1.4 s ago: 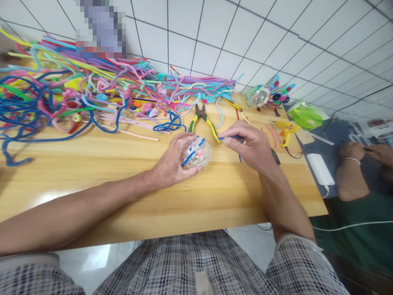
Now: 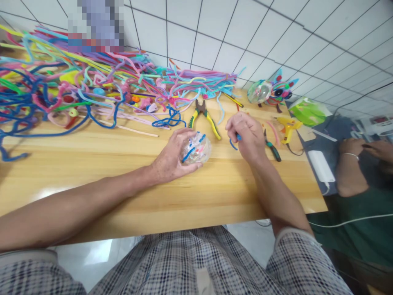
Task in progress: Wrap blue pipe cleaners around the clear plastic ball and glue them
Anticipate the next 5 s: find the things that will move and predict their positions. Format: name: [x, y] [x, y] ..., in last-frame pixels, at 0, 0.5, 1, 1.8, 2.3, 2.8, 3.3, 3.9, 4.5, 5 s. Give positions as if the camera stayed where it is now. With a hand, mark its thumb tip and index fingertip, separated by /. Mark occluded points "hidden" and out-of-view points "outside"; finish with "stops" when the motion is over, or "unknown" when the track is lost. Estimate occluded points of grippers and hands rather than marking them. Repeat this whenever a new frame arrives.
clear plastic ball with blue stripe: [196, 150] [196, 149] [197, 148] [196, 150] [197, 152] [196, 155] [196, 155] [196, 157] [191, 157] [188, 151]
blue pipe cleaner: [235, 137] [233, 138] [228, 142] [215, 141] [212, 145] [210, 146] [213, 144] [213, 145] [203, 144] [201, 124]
left hand: [198, 164]/[197, 135] [198, 163]/[197, 135] [198, 163]/[197, 134] [199, 166]/[200, 137] [197, 158]/[200, 139] [196, 157]/[195, 143] [195, 159]/[194, 144] [195, 154]/[195, 145] [195, 154]/[198, 142] [191, 144]/[191, 134]
right hand: [235, 112]/[226, 130] [231, 118]/[227, 123] [217, 129]/[216, 137] [206, 146]/[206, 147] [206, 147]/[205, 150] [203, 151]/[202, 151] [206, 148]/[206, 149] [206, 149]/[205, 149] [199, 148]/[199, 146] [195, 159]/[187, 157]

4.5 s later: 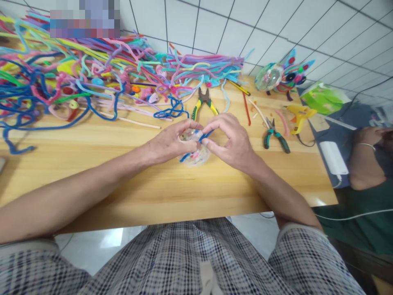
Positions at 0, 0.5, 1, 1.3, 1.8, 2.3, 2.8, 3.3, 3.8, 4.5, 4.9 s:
clear plastic ball with blue stripe: [195, 148] [191, 143] [195, 144] [195, 144] [197, 145] [197, 145] [198, 145] [197, 145] [197, 143] [201, 139] [199, 140]
blue pipe cleaner: [207, 134] [205, 114] [206, 112] [204, 112] [209, 113] [209, 114] [208, 114] [208, 113] [207, 112] [213, 108] [203, 108]
teal-handled pliers: [273, 133] [273, 133] [273, 133] [273, 133] [278, 130] [279, 132] [295, 149] [290, 147] [284, 146] stops
small metal scissors: hidden hidden hidden hidden hidden hidden [266, 124] [259, 120] [254, 119] [253, 122] [252, 124]
left hand: [198, 145]/[202, 134] [194, 135]/[194, 125] [196, 135]/[195, 125] [196, 134]/[195, 125] [198, 139]/[195, 128] [199, 141]/[196, 128] [200, 142]/[196, 130] [198, 139]/[195, 128] [196, 136]/[195, 126] [205, 134]/[201, 122] [202, 134]/[197, 123]
right hand: [203, 139]/[203, 137] [199, 151]/[190, 148] [262, 113]/[257, 114] [260, 117]/[254, 116] [264, 134]/[269, 134] [274, 134]/[273, 132] [293, 146]/[289, 145] [261, 119]/[263, 120] [254, 116]/[254, 118] [264, 106]/[264, 107] [250, 124]/[252, 127]

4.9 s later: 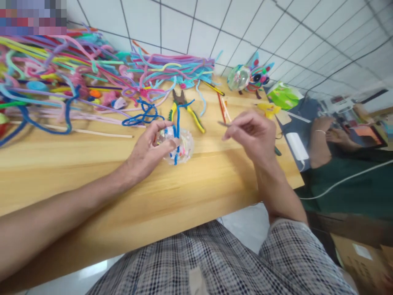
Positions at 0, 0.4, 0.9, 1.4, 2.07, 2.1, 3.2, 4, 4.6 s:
small metal scissors: [228, 125] [203, 152] stops
left hand: [180, 139]/[174, 127] [177, 141]/[175, 127] [178, 143]/[175, 127] [179, 143]/[176, 127] [180, 143]/[177, 128] [179, 143]/[177, 128] [180, 145]/[178, 130] stops
right hand: [226, 126]/[229, 128] [196, 154]/[198, 157] [193, 153]/[196, 156] [195, 152]/[197, 157] [195, 154]/[196, 159] [195, 154]/[197, 159] [195, 154]/[182, 144] [198, 154]/[180, 147] [198, 151]/[179, 147]

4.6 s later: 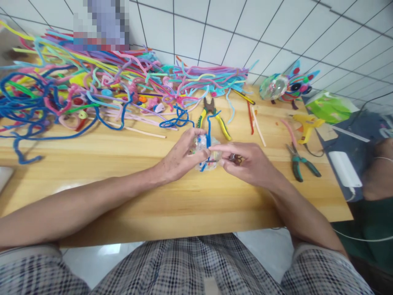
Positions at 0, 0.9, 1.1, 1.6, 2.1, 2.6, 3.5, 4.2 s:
left hand: [208, 152]/[206, 135] [204, 150]/[206, 138] [204, 148]/[206, 137] [210, 151]/[206, 135] [204, 156]/[207, 131] [206, 164]/[214, 142] stops

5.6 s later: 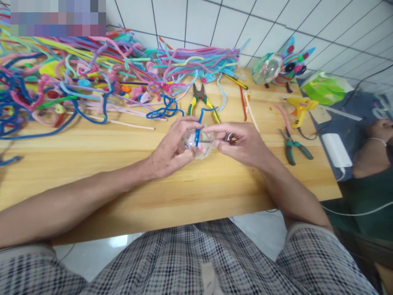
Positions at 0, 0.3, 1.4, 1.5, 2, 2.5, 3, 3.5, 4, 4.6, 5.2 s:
blue pipe cleaner: [203, 111] [203, 111] [202, 113] [201, 113] [200, 123] [201, 130] [200, 133] stops
small metal scissors: [219, 140] [219, 141] [231, 135] stops
left hand: [199, 149]/[204, 130] [199, 149]/[204, 131] [200, 152]/[205, 128] [200, 151]/[204, 126] [201, 155]/[204, 124] [198, 156]/[208, 132] [199, 157]/[205, 132] [200, 158]/[209, 133] [199, 154]/[207, 130] [202, 156]/[208, 130] [202, 157]/[207, 130]
right hand: [214, 143]/[200, 136] [213, 143]/[200, 139] [201, 147]/[199, 126] [196, 151]/[195, 122] [197, 154]/[197, 119] [198, 157]/[196, 118] [198, 156]/[198, 129] [198, 157]/[199, 124] [194, 163]/[194, 124] stops

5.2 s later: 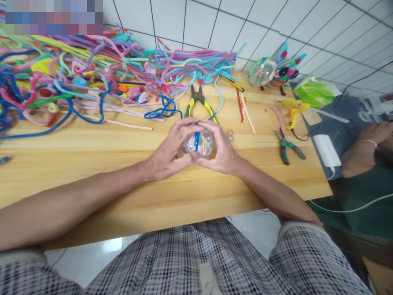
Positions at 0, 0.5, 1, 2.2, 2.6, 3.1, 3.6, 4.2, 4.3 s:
blue pipe cleaner: [198, 134] [201, 128] [199, 129] [197, 131] [197, 132] [197, 132] [201, 129] [204, 117] [204, 116]
left hand: [200, 157]/[206, 131] [199, 153]/[202, 124] [197, 148]/[202, 125] [197, 149]/[206, 127] [198, 150]/[203, 130] [198, 151]/[204, 130] [198, 161]/[205, 123] [201, 154]/[200, 122] [201, 155]/[200, 123]

